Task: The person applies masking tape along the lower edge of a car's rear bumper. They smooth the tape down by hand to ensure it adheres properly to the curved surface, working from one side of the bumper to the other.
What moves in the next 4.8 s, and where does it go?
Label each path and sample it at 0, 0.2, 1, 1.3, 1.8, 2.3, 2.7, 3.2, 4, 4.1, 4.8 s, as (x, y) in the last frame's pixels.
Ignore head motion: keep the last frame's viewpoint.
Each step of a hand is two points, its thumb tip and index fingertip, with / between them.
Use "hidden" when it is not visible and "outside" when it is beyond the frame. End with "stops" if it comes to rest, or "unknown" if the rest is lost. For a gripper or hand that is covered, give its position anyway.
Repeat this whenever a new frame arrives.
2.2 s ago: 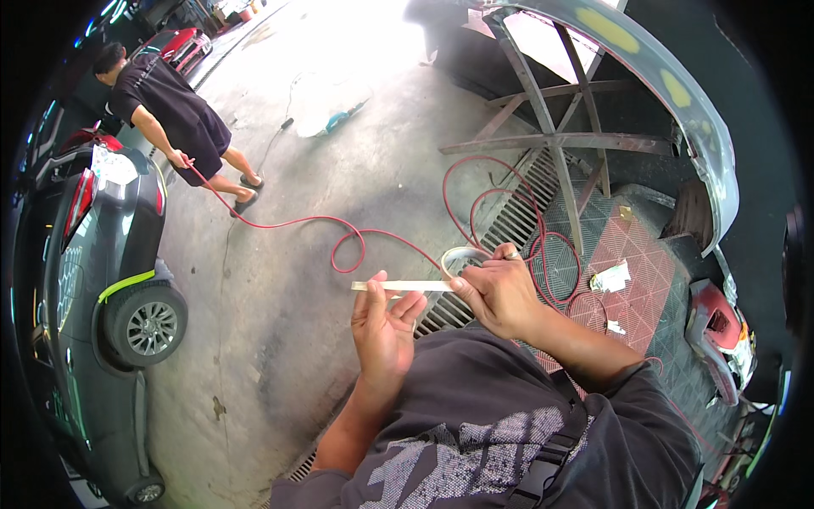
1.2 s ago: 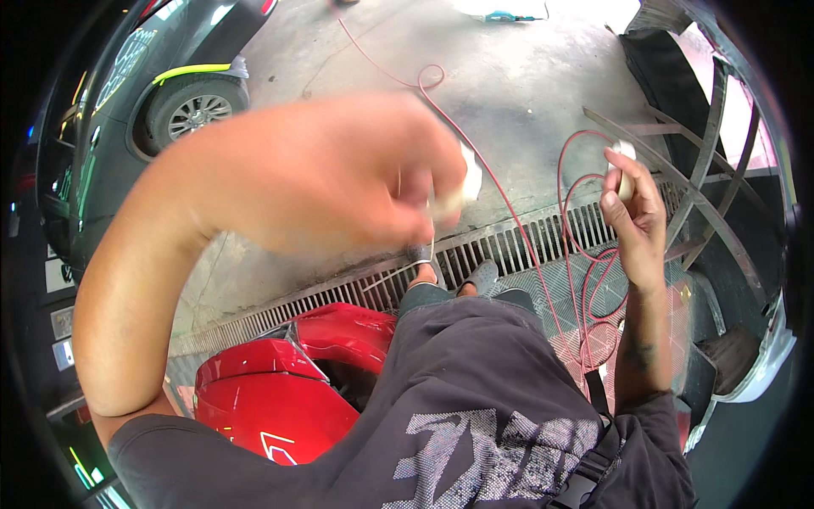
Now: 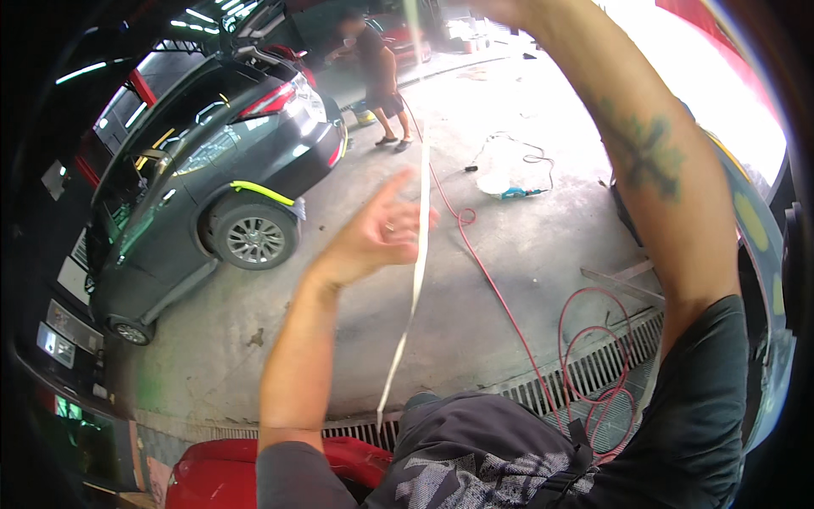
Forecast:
roll of masking tape: hidden hidden hidden hidden hidden hidden (330, 20) (320, 45) (316, 58) (316, 59) (330, 76)
long strip of masking tape: (422, 242) (410, 257) (544, 143) (502, 101) (463, 57) (385, 27) (344, 30) (334, 47) (330, 57) (330, 58) (332, 73)
left hand: (421, 244)/(415, 169) (434, 275)/(441, 262) (476, 233)/(478, 243) (459, 159)/(465, 167) (448, 125)/(460, 118) (341, 33)/(354, 35) (313, 34)/(324, 30) (307, 47)/(305, 48) (307, 60)/(306, 62) (306, 60)/(306, 62) (312, 74)/(311, 77)
right hand: outside (425, 24)/(418, 51) (468, 215)/(466, 228) (444, 170)/(441, 180) (427, 106)/(426, 112) (365, 25)/(365, 29) (335, 18)/(335, 22) (323, 45)/(326, 48) (320, 59)/(321, 62) (320, 59)/(321, 62) (329, 78)/(328, 82)

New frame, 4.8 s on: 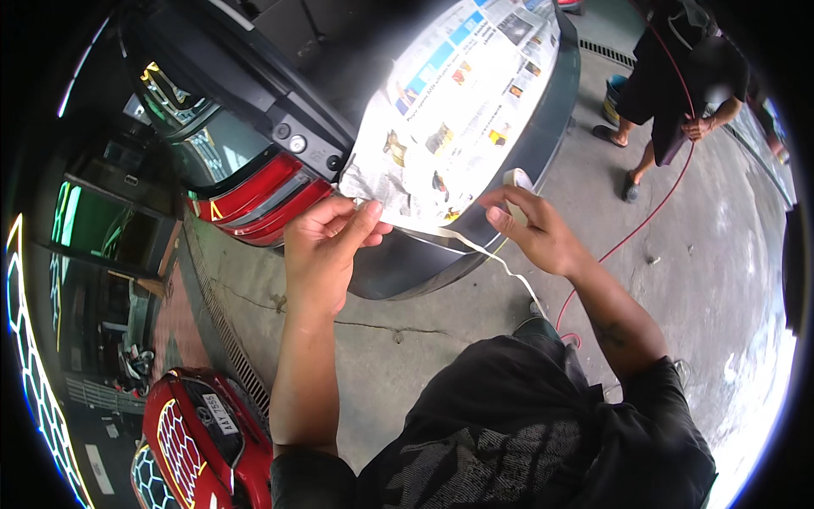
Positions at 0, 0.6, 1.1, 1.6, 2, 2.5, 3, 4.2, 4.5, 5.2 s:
roll of masking tape: (516, 183) (460, 211) (455, 233) (453, 236) (461, 239) (451, 234) (402, 205) (405, 205) (406, 204) (434, 222)
long strip of masking tape: (490, 255) (496, 273) (510, 260) (503, 275) (506, 280) (506, 278) (365, 219) (492, 271) (498, 273) (511, 278)
left hand: (372, 205)/(373, 206) (411, 225)/(410, 226) (413, 248)/(408, 251) (413, 244)/(407, 243) (419, 253)/(414, 253) (402, 245)/(398, 245) (361, 219)/(355, 219) (358, 226)/(355, 221) (358, 224)/(351, 223) (356, 234)/(349, 236)
right hand: (486, 215)/(485, 206) (444, 237)/(446, 241) (428, 251)/(435, 254) (425, 249)/(432, 254) (432, 256)/(440, 259) (418, 248)/(428, 251) (378, 225)/(385, 228) (379, 227)/(387, 226) (378, 228)/(387, 226) (402, 243)/(407, 242)

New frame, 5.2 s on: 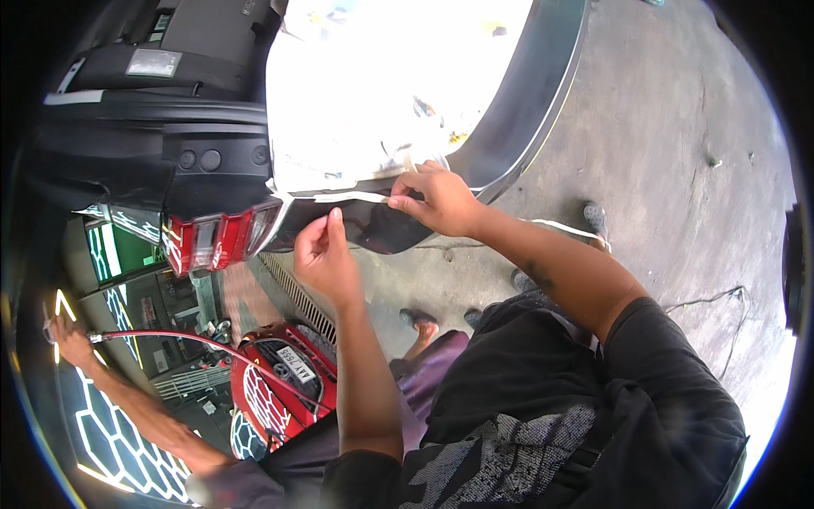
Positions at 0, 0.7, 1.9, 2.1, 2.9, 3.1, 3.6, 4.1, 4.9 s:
roll of masking tape: (426, 165) (420, 167) (446, 169) (447, 167) (442, 164) (442, 164) (477, 168) stops
long strip of masking tape: (541, 221) (482, 215) (500, 213) (500, 210) (497, 206) (499, 206) (517, 211) (515, 211) (516, 204)
left hand: (332, 213)/(326, 217) (338, 204)/(335, 212) (366, 195)/(360, 205) (373, 195)/(365, 206) (381, 193)/(374, 205) (385, 192)/(377, 204) (395, 195)/(391, 207) (400, 189)/(395, 201) (411, 188)/(406, 204)
right hand: (391, 206)/(400, 198) (377, 196)/(390, 195) (405, 205)/(418, 200) (405, 198)/(420, 194) (403, 187)/(417, 188) (402, 190)/(416, 191) (431, 203)/(445, 200) (430, 193)/(445, 193) (431, 188)/(448, 189)

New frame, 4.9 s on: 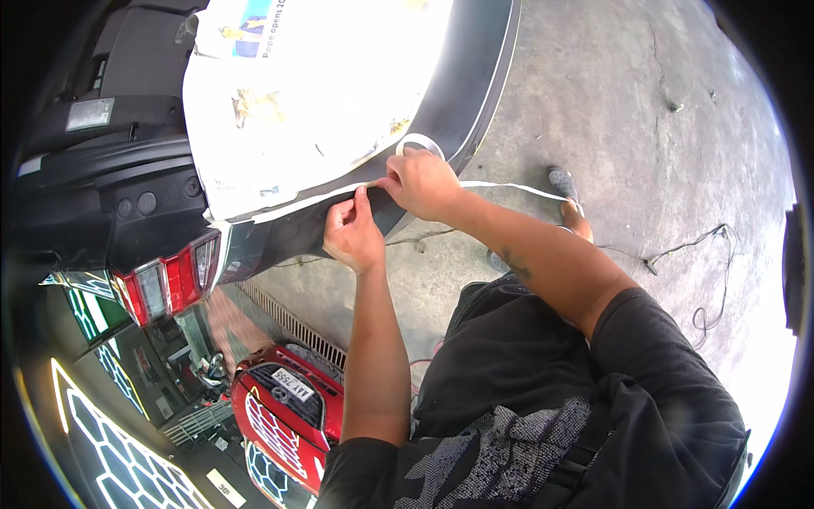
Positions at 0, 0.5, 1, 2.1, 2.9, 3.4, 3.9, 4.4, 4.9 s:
roll of masking tape: (420, 151) (419, 152) (431, 148) (453, 150) (463, 149) (476, 142) (470, 138) (479, 149) (474, 143)
long strip of masking tape: (473, 183) (476, 186) (478, 182) (407, 185) (414, 184) (431, 179) stops
left hand: (360, 188)/(358, 206) (359, 188)/(358, 206) (358, 190)/(357, 207) (382, 192)/(370, 207) (400, 188)/(392, 203) (414, 184)/(405, 199) stops
right hand: (380, 183)/(398, 181) (379, 184)/(399, 184) (383, 187)/(406, 183) (421, 186)/(435, 183) (428, 190)/(443, 180) (444, 180)/(457, 172) (440, 175)/(453, 166) (447, 185)/(461, 178) (442, 177)/(455, 172)

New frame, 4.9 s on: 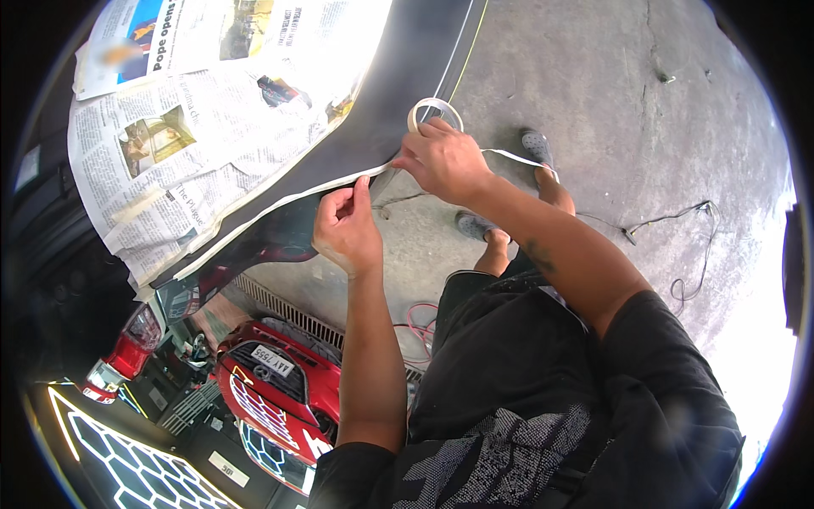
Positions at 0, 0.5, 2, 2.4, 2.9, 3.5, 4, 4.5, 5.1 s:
roll of masking tape: (435, 121) (431, 115) (432, 116) (431, 113) (409, 124) (375, 129) (339, 156) (357, 144) (543, 117)
long strip of masking tape: (382, 168) (381, 167) (385, 168) (386, 167) (370, 178) (334, 185) (401, 156) (410, 153) (434, 149)
left hand: (363, 178)/(355, 193) (364, 179)/(355, 194) (362, 181)/(366, 177) (362, 181)/(365, 175) (347, 191)/(351, 185) (277, 232)/(275, 219) (267, 234)/(270, 209) (259, 250)/(251, 228) (379, 272)/(374, 262)
right hand: (396, 164)/(412, 156) (393, 158)/(411, 150) (403, 167)/(400, 154) (405, 163)/(403, 153) (389, 176)/(384, 173) (354, 194)/(342, 174) (331, 212)/(300, 203) (342, 206)/(315, 194) (519, 141)/(508, 132)

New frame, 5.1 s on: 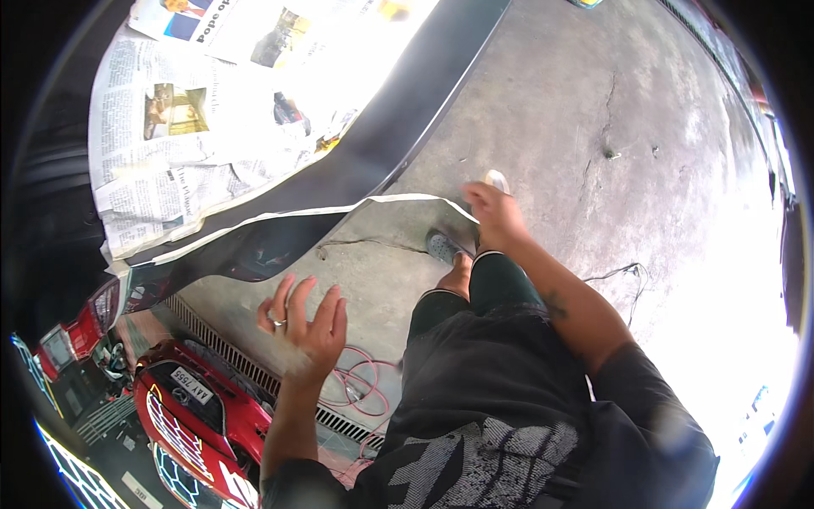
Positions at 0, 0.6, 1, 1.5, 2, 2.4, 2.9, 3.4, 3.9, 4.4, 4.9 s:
roll of masking tape: (496, 183) (452, 175) (539, 103) (627, 30) hidden hidden hidden outside (410, 150) (409, 146) (406, 172)
long strip of masking tape: (394, 197) (393, 202) (454, 170) (536, 123) (580, 19) (570, 2) (524, 116) (460, 152) (379, 190) (388, 191) (377, 204)
left hand: (334, 300)/(332, 290) (367, 281)/(365, 269) (387, 278)/(383, 264) (484, 161)/(464, 147) (490, 128)/(478, 144) (507, 149)/(492, 156) (527, 133)/(523, 137) (527, 125)/(522, 119) (516, 179)/(513, 161) (462, 223)/(459, 218) (471, 237)/(477, 226)
right hand: (471, 201)/(462, 193) (433, 224)/(421, 203) (554, 161)/(556, 146) (645, 74)/(634, 63) unknown

